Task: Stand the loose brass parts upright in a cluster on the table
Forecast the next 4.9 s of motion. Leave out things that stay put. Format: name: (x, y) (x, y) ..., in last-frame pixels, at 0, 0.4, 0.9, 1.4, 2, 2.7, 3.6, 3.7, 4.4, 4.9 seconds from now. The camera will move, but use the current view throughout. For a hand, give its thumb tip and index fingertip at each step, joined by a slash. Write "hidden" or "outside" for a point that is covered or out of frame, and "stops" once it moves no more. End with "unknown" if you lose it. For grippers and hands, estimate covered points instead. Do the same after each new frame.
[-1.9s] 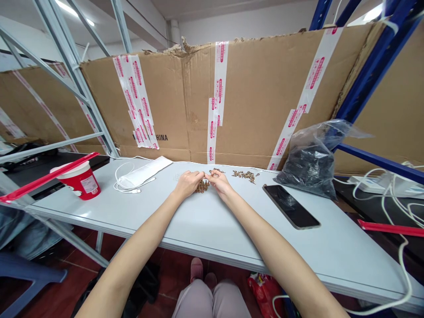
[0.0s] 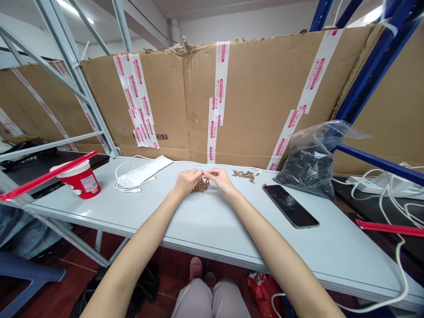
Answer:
small brass part: (203, 174) (204, 174) (203, 172) (205, 174) (205, 172) (205, 171) (212, 172) (212, 172) (212, 174) (215, 184)
left hand: (202, 176)/(200, 176) (200, 175)/(201, 176) (202, 174)/(199, 176) (200, 176)/(202, 175) (200, 175)/(203, 174) (203, 175)/(203, 174) (182, 165)/(181, 167) (179, 166)/(179, 167) (171, 173)/(170, 174) (171, 172)/(171, 175)
right hand: (203, 173)/(204, 175) (204, 174)/(204, 175) (203, 172)/(204, 173) (205, 175)/(205, 175) (206, 172)/(205, 172) (206, 173)/(206, 170) (214, 172)/(216, 171) (214, 172)/(217, 171) (214, 174)/(216, 173) (215, 185)/(214, 184)

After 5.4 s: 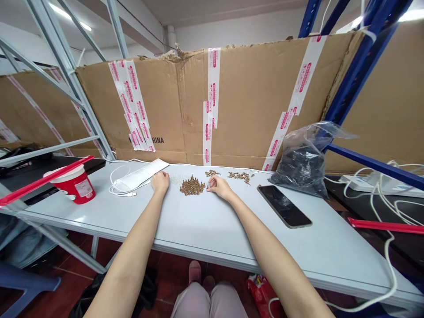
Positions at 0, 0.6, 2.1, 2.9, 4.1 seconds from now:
small brass part: hidden hidden (209, 177) (199, 175) (200, 176)
left hand: (167, 174)/(166, 176) (166, 175)/(166, 176) (180, 168)/(179, 164) (198, 178)/(198, 176) (198, 180)/(199, 177)
right hand: (208, 191)/(208, 184) (215, 185)/(212, 185) (210, 178)/(208, 178) (200, 177)/(200, 174) (201, 178)/(201, 175)

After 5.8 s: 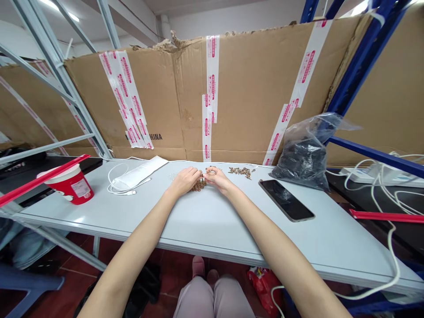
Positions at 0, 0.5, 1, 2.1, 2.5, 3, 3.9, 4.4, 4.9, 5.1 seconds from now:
small brass part: (203, 176) (201, 173) (208, 172) (209, 185) (207, 184) hidden hidden hidden hidden hidden
small brass part: hidden hidden hidden hidden hidden hidden hidden (218, 176) (204, 172) (203, 173)
left hand: (201, 178)/(199, 177) (198, 174)/(196, 176) (183, 165)/(182, 167) (166, 174)/(165, 175) (167, 172)/(166, 175) (166, 172)/(166, 173) (169, 171)/(170, 174) (170, 170)/(170, 172) (203, 177)/(203, 173) (201, 177)/(202, 175)
right hand: (202, 175)/(207, 172) (203, 173)/(206, 170) (213, 171)/(212, 169) (211, 185)/(210, 185) (209, 186)/(208, 184) (224, 175)/(221, 170) (222, 175)/(218, 167) (223, 177)/(216, 178) (204, 172)/(204, 168) (202, 173)/(204, 168)

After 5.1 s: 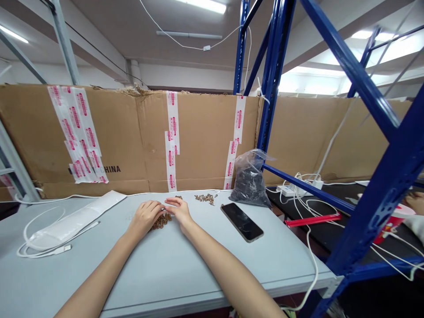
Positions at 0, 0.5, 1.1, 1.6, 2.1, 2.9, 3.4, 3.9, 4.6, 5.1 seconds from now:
small brass part: (164, 207) (162, 208) (162, 208) (162, 207) (164, 208) (162, 207) (161, 208) (161, 208) (162, 209) (159, 215)
left hand: (163, 210)/(164, 208) (161, 210)/(163, 207) (157, 210)/(160, 209) (156, 210)/(161, 209) (156, 211)/(163, 209) (161, 210)/(161, 208) (161, 210)/(160, 209) (160, 211)/(160, 209) (161, 211)/(159, 211) (160, 214)/(157, 216)
right hand: (164, 207)/(167, 200) (162, 207)/(162, 208) (160, 209)/(159, 211) (161, 209)/(161, 210) (162, 209)/(161, 209) (161, 208)/(161, 208) (160, 209)/(161, 209) (161, 209)/(161, 209) (159, 210)/(159, 210) (157, 215)/(156, 217)

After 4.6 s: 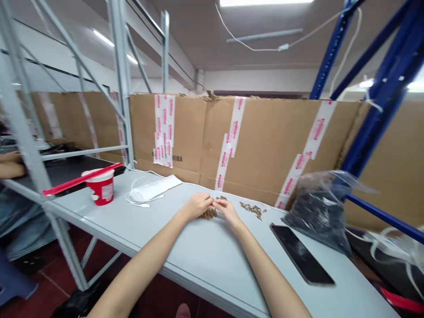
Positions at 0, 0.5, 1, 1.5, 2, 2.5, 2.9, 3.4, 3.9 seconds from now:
small brass part: (213, 202) (210, 207) (212, 211) (212, 206) (214, 205) (210, 205) (213, 205) (213, 212) (219, 213)
left hand: (212, 204)/(209, 204) (211, 206)/(207, 207) (209, 212)/(208, 211) (211, 208)/(209, 207) (208, 208)/(212, 206) (208, 204)/(209, 204) (198, 192)/(199, 192) (180, 187)/(181, 189) (177, 194)/(177, 195)
right hand: (212, 203)/(210, 203) (210, 207)/(208, 208) (210, 212)/(207, 214) (211, 208)/(210, 209) (213, 206)/(211, 207) (210, 206)/(210, 205) (214, 207)/(213, 205) (215, 209)/(216, 207) (220, 216)/(219, 214)

